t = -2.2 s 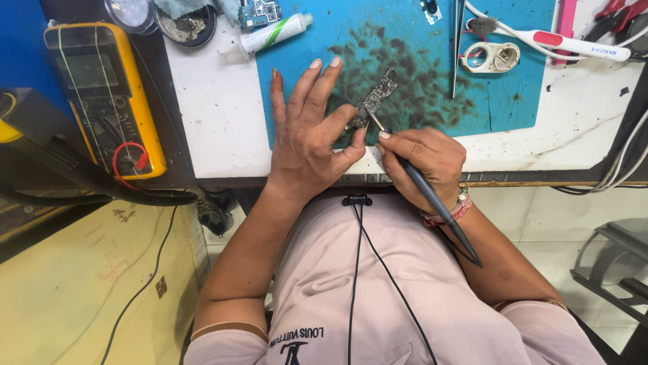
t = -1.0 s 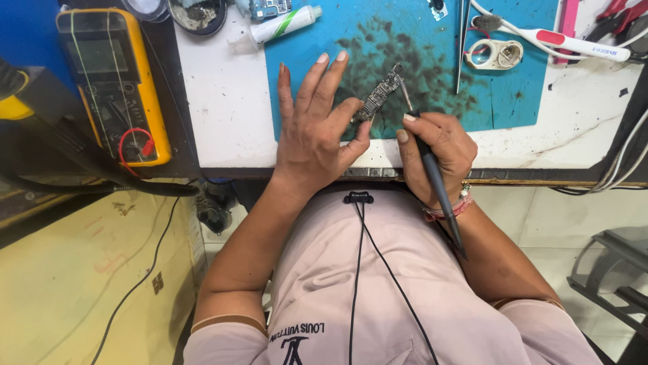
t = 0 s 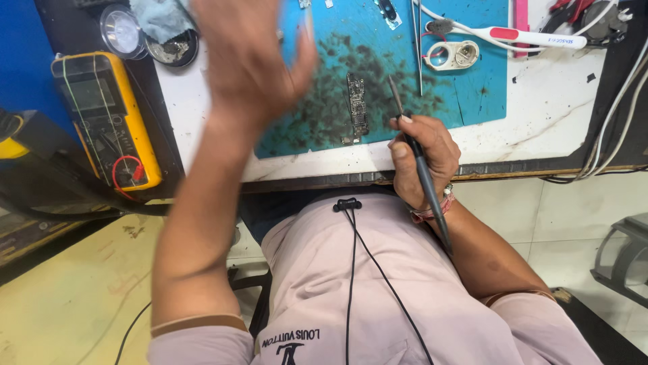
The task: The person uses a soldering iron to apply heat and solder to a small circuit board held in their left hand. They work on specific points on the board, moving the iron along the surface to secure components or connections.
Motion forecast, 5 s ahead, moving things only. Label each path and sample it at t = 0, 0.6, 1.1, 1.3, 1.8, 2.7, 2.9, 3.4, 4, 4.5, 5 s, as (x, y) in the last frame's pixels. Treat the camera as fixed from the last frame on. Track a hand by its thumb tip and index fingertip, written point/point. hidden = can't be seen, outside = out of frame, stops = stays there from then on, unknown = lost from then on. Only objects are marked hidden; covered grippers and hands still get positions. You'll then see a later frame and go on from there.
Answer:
dark gray soldering iron: (420, 163) (435, 164) (414, 172) (410, 170) (409, 170) (408, 170) (408, 171) (409, 170) (408, 170) (407, 170) (415, 165)
left hand: (298, 26)/outside (376, 128)/(356, 78) (362, 140)/(346, 83) (361, 140)/(348, 82) (361, 139)/(348, 83) (360, 139)/(348, 85) (360, 140)/(349, 85) (362, 138)/(349, 85) (359, 139)/(348, 85) (359, 137)/(348, 83) (359, 131)/(342, 88)
right hand: (399, 141)/(404, 120) (417, 140)/(432, 123) (385, 146)/(399, 141) (381, 145)/(395, 141) (379, 144)/(393, 140) (377, 144)/(388, 141) (376, 144)/(387, 141) (378, 146)/(386, 141) (375, 147)/(382, 141) (374, 148)/(378, 139) (385, 139)/(395, 131)

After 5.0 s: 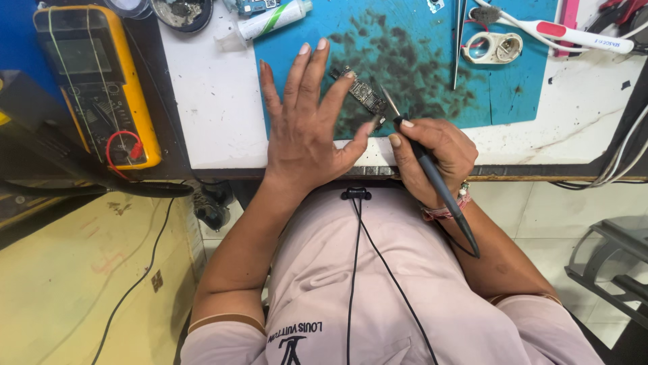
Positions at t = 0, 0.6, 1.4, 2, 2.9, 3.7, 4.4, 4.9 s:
dark gray soldering iron: (424, 161) (424, 161) (414, 170) (413, 170) (410, 170) (410, 170) (426, 163) (418, 170)
left hand: (366, 124)/(350, 79) (353, 114)/(344, 91) (352, 120)/(345, 104) (353, 120)/(348, 103) stops
right hand: (394, 134)/(405, 126) (397, 135)/(408, 126) (387, 142)/(401, 138) (386, 142)/(399, 139) (385, 144)/(390, 137) (383, 144)/(385, 134) (400, 134)/(406, 128) (392, 144)/(403, 140)

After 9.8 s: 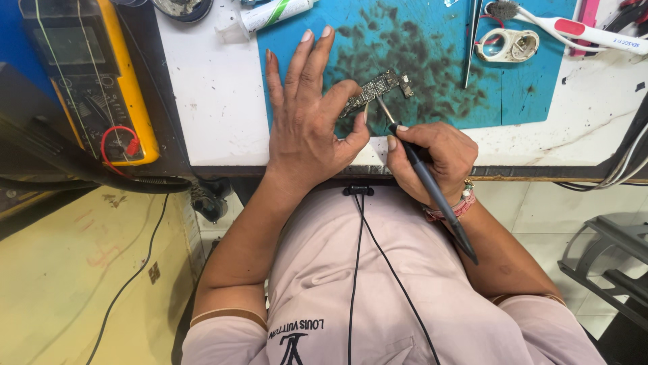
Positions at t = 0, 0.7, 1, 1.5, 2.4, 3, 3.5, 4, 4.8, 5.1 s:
left hand: (362, 114)/(354, 98) (359, 112)/(356, 93) (354, 108)/(362, 84) (341, 106)/(363, 86) (357, 112)/(356, 98) stops

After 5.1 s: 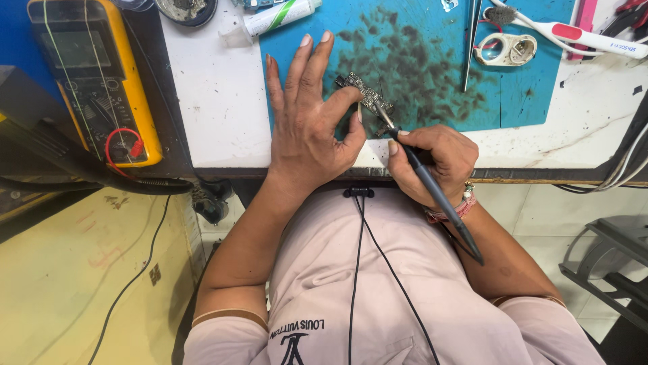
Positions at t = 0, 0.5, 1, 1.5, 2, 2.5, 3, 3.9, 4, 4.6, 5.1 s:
small narrow circuit board: (369, 95) (369, 97) (368, 97) (368, 97) (368, 98) (371, 93) (371, 88) (374, 83) stops
left hand: (356, 116)/(356, 103) (357, 116)/(357, 102) (356, 115)/(356, 102) (356, 116)/(356, 102) (355, 115)/(357, 102) (356, 116)/(350, 102) (370, 126)/(357, 90) (359, 119)/(352, 98) stops
right hand: (393, 142)/(407, 138) (393, 139)/(407, 135) (393, 140)/(405, 135) (393, 140)/(405, 135) (396, 137)/(408, 131) (397, 127)/(403, 113) (404, 142)/(418, 111) (391, 141)/(405, 137) stops

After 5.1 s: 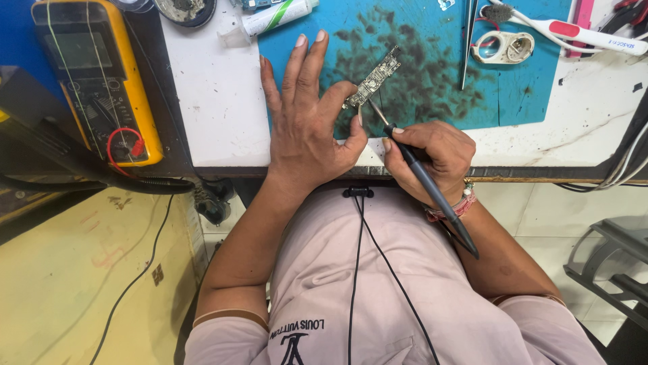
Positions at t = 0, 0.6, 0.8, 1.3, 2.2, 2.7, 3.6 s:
dark gray soldering iron: (414, 165) (414, 165) (416, 164) (414, 165) (415, 164) (412, 165) (428, 159)
left hand: (355, 117)/(351, 95) (357, 116)/(351, 95) (357, 116)/(351, 95) (357, 117)/(351, 95) (357, 116)/(351, 95) (356, 117)/(351, 93) (329, 175)/(339, 164)
right hand: (387, 139)/(401, 135) (387, 141)/(399, 136) (389, 138)/(401, 133) (388, 140)/(401, 135) (387, 138)/(402, 134) (386, 141)/(398, 136) (401, 130)/(418, 121)

